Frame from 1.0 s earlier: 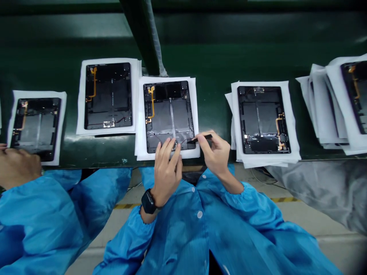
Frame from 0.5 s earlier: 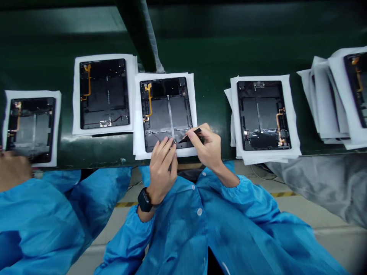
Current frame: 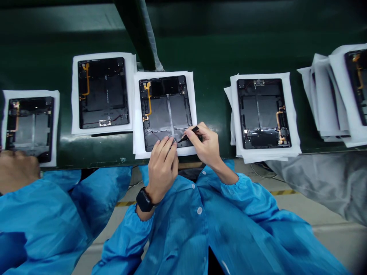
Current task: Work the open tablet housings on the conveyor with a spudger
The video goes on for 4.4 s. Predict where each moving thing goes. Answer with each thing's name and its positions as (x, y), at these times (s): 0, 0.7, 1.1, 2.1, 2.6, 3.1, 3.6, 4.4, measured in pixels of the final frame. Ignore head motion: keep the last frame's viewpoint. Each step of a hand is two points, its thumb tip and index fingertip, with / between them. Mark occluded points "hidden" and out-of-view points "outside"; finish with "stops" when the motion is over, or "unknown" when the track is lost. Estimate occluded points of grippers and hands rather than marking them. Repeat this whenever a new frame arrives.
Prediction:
black spudger: (189, 134) (197, 131) (191, 132) (188, 134) (188, 134) (188, 134) (188, 134) (203, 131)
left hand: (174, 155)/(180, 143) (173, 155)/(180, 143) (172, 156)/(181, 142) (172, 156)/(181, 144) (173, 156)/(182, 143) (172, 155)/(181, 144) (171, 154)/(180, 144) (179, 141)/(175, 137)
right hand: (187, 130)/(184, 138) (196, 126)/(192, 133) (185, 132)/(185, 135) (184, 133)/(183, 136) (185, 133)/(182, 136) (185, 133)/(182, 136) (185, 134)/(182, 136) (198, 128)/(196, 131)

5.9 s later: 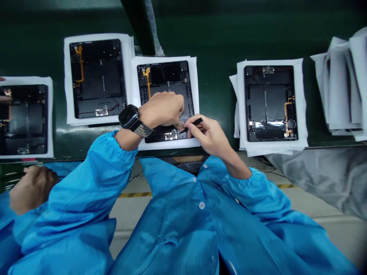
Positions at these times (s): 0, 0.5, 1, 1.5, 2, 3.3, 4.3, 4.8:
black spudger: (192, 125) (196, 122) (198, 121) (200, 120) (201, 119) (196, 124) (191, 126) (216, 118)
left hand: (182, 127)/(174, 122) (181, 128)/(173, 123) (179, 132)/(173, 125) (180, 133)/(174, 124) (181, 133)/(173, 124) (176, 132)/(170, 124) (179, 137)/(172, 125) (145, 114)/(144, 115)
right hand: (187, 125)/(185, 129) (190, 123)/(188, 125) (192, 118)/(193, 121) (195, 117)/(195, 120) (196, 118)/(196, 121) (189, 123)/(188, 126) (185, 126)/(184, 128) (210, 114)/(207, 118)

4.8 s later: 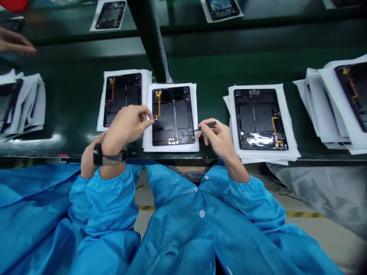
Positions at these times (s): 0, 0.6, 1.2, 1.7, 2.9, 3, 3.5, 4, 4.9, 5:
black spudger: (206, 127) (202, 128) (193, 132) (180, 134) (177, 136) (170, 136) (163, 133) (161, 133) stops
left hand: (155, 123)/(154, 124) (157, 129)/(160, 130) (154, 139)/(153, 142) (153, 142)/(152, 145) (156, 141)/(153, 141) (155, 141)/(153, 141) (151, 141)/(149, 139) (152, 141)/(152, 142) stops
right hand: (200, 124)/(200, 127) (196, 126)/(195, 130) (187, 131)/(187, 134) (174, 134)/(172, 138) (171, 135)/(169, 140) (165, 137)/(163, 141) (157, 133)/(157, 138) stops

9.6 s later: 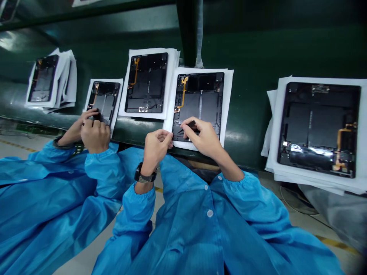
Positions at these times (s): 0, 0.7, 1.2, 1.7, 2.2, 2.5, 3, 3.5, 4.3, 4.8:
left hand: (174, 133)/(172, 137) (185, 149)/(182, 135) (184, 149)/(183, 135) (184, 149)/(182, 135) (183, 149)/(182, 135) (183, 149)/(182, 135) (183, 149)/(182, 136) (183, 149)/(182, 136) (176, 147)/(175, 136) (176, 148)/(177, 136)

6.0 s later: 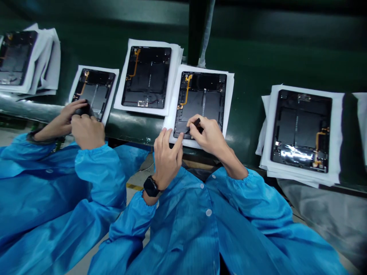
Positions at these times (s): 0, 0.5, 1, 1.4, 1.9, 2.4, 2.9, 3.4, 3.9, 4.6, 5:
black spudger: (194, 125) (196, 125) (199, 125) (200, 124) (200, 125) (200, 124) (200, 125) (201, 128) (199, 133) (212, 129) (215, 128)
left hand: (180, 147)/(183, 134) (180, 147)/(183, 134) (183, 147)/(188, 135) (184, 147)/(189, 135) (182, 147)/(189, 135) (178, 145)/(188, 136) (177, 145)/(188, 134) (178, 146)/(190, 134) (183, 146)/(191, 135) (173, 145)/(185, 132) (172, 144)/(180, 134)
right hand: (190, 127)/(188, 129) (192, 127)/(190, 129) (194, 128)/(193, 130) (196, 127)/(194, 129) (196, 127)/(194, 130) (196, 126)/(194, 128) (196, 126)/(194, 129) (196, 130)/(194, 131) (195, 133)/(193, 135) (206, 128)/(202, 129) (210, 126)/(205, 128)

